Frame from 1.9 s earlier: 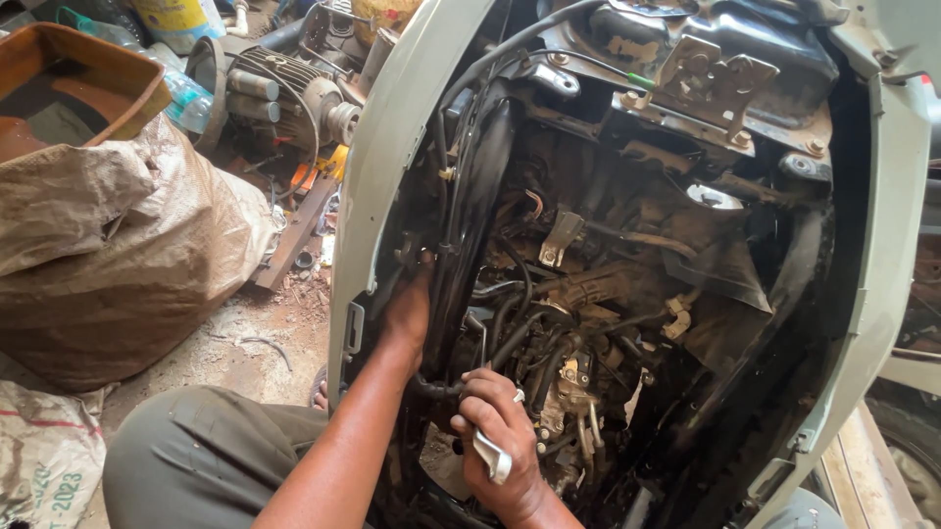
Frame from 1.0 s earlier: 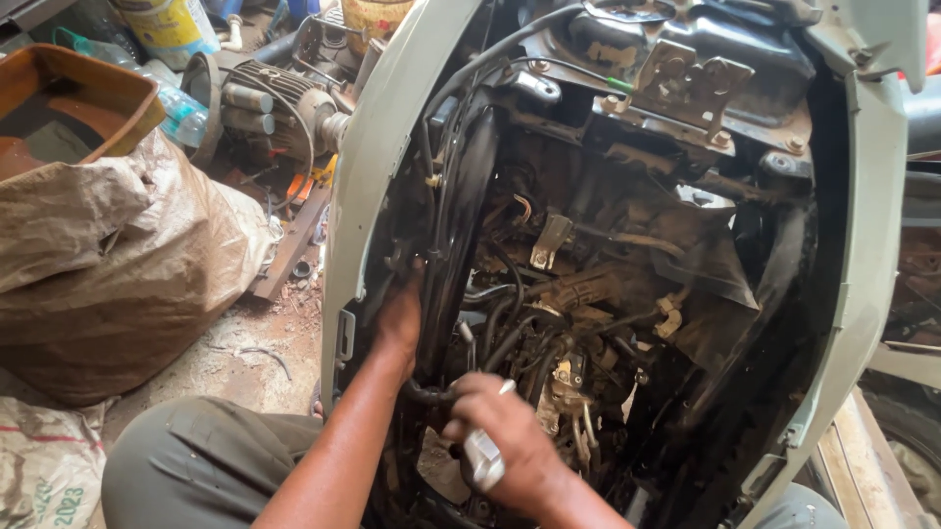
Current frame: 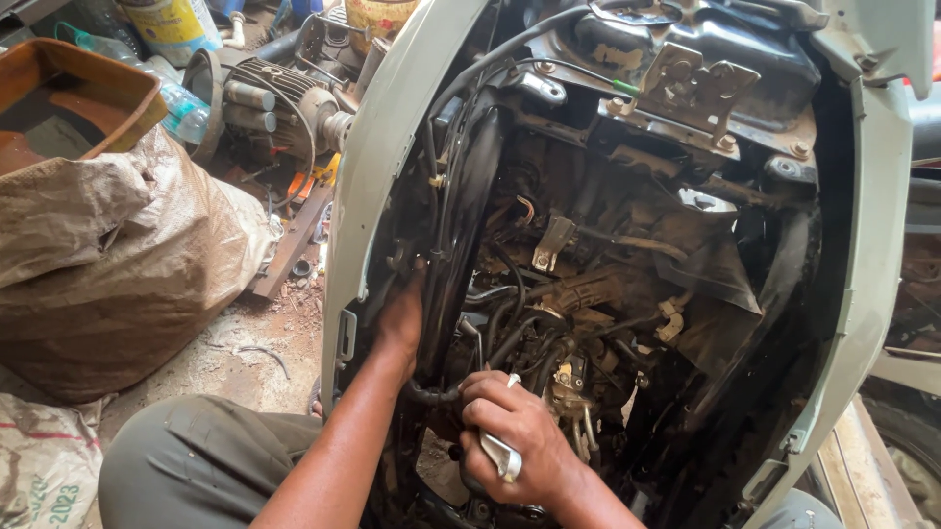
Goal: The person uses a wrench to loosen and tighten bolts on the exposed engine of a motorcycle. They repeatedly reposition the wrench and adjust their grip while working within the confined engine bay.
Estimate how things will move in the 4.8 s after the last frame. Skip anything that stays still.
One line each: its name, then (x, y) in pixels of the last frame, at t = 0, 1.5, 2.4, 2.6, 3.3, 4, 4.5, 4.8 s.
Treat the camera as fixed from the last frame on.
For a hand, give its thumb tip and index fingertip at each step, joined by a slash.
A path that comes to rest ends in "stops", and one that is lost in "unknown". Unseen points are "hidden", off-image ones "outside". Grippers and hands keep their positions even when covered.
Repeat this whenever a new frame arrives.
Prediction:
silver metal wrench: (487, 397) (517, 333) (519, 254) (510, 258) (476, 382) (492, 366) (527, 244) (515, 271)
right hand: (468, 438)/(471, 424) (538, 291)/(515, 318) (568, 152)/(552, 190) (548, 155)/(529, 200) (490, 394)/(477, 418) (557, 361)/(525, 409) (582, 175)/(573, 170) (569, 185)/(547, 229)

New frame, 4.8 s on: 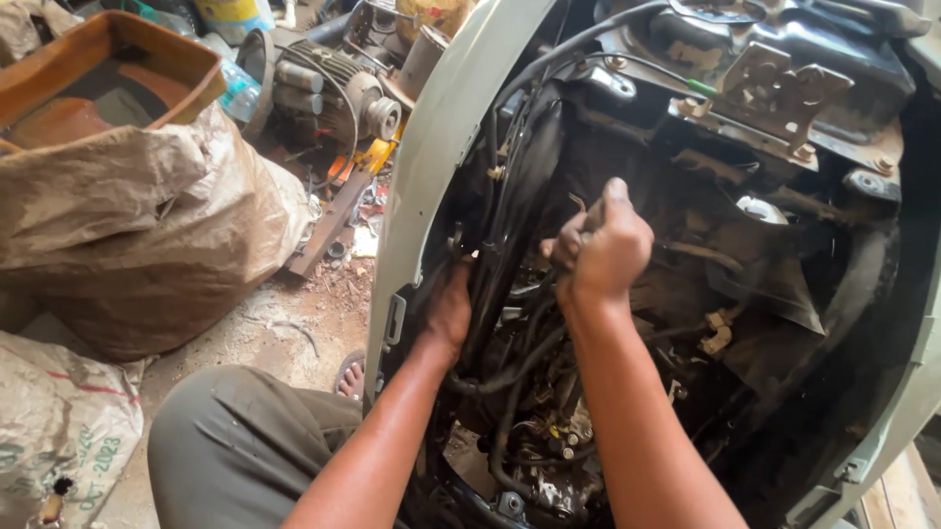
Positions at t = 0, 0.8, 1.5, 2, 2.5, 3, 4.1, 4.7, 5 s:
silver metal wrench: (559, 267) (529, 379) (565, 240) (546, 312) (527, 363) (528, 381) (530, 362) (532, 373) (534, 369)
right hand: (622, 183)/(596, 227) (595, 405)/(562, 449) (627, 158)/(611, 156) (621, 268)/(595, 322) (594, 366)/(567, 406) (601, 403)/(561, 443) (576, 374)/(562, 411) (601, 389)/(573, 433) (592, 370)/(578, 417)

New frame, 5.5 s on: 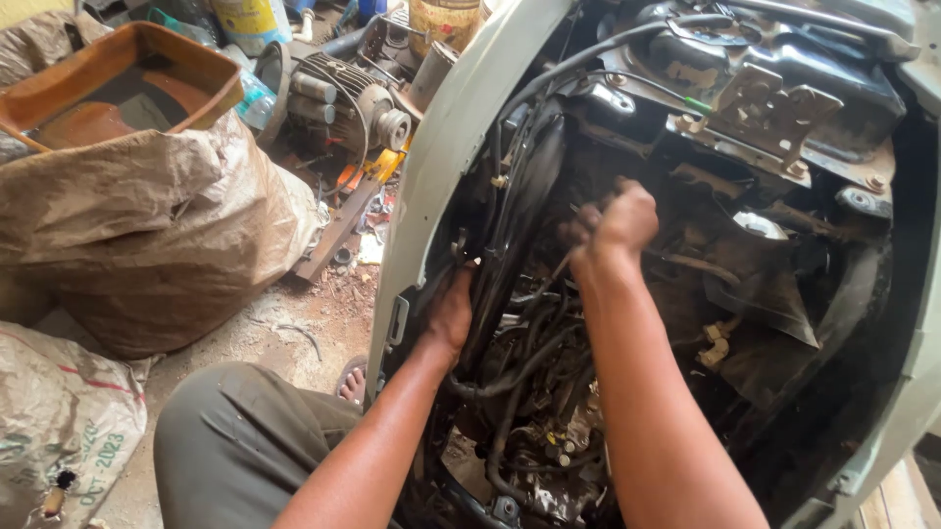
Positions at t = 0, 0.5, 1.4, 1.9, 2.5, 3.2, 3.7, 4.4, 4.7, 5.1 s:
silver metal wrench: (568, 259) (557, 271) (549, 330) (522, 387) (527, 383) (561, 287) (572, 261) (548, 320) (553, 305) (536, 370)
right hand: (627, 187)/(618, 191) (628, 187)/(617, 225) (617, 300)/(588, 343) (570, 431)/(540, 471) (592, 411)/(565, 452) (637, 223)/(622, 257) (638, 177)/(624, 218) (621, 295)/(595, 347) (623, 276)/(591, 321) (617, 378)/(579, 421)

